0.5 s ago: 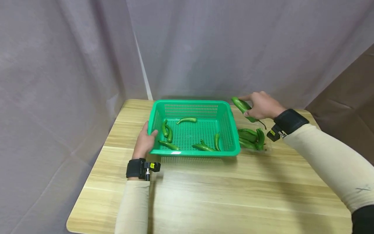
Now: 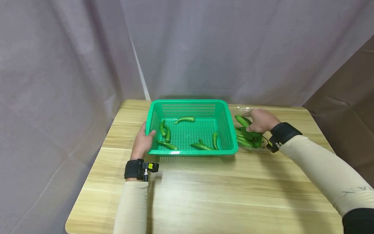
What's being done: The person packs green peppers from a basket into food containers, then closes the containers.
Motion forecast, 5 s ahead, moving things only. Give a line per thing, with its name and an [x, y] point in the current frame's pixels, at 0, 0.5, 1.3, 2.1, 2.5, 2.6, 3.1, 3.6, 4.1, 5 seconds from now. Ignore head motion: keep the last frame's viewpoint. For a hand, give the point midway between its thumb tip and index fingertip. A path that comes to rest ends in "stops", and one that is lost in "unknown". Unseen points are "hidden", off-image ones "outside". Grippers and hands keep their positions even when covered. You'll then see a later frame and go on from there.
large thick green pepper: [245, 123] [244, 130] stops
right hand: [249, 123] [248, 130] [247, 131] [265, 136] [264, 135] [264, 134] [257, 135] stops

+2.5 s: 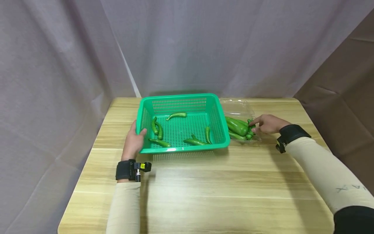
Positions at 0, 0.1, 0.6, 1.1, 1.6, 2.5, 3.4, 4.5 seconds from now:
right hand: [256, 128] [256, 127] [249, 128] [248, 131] [249, 131] [249, 130] [239, 123] unknown

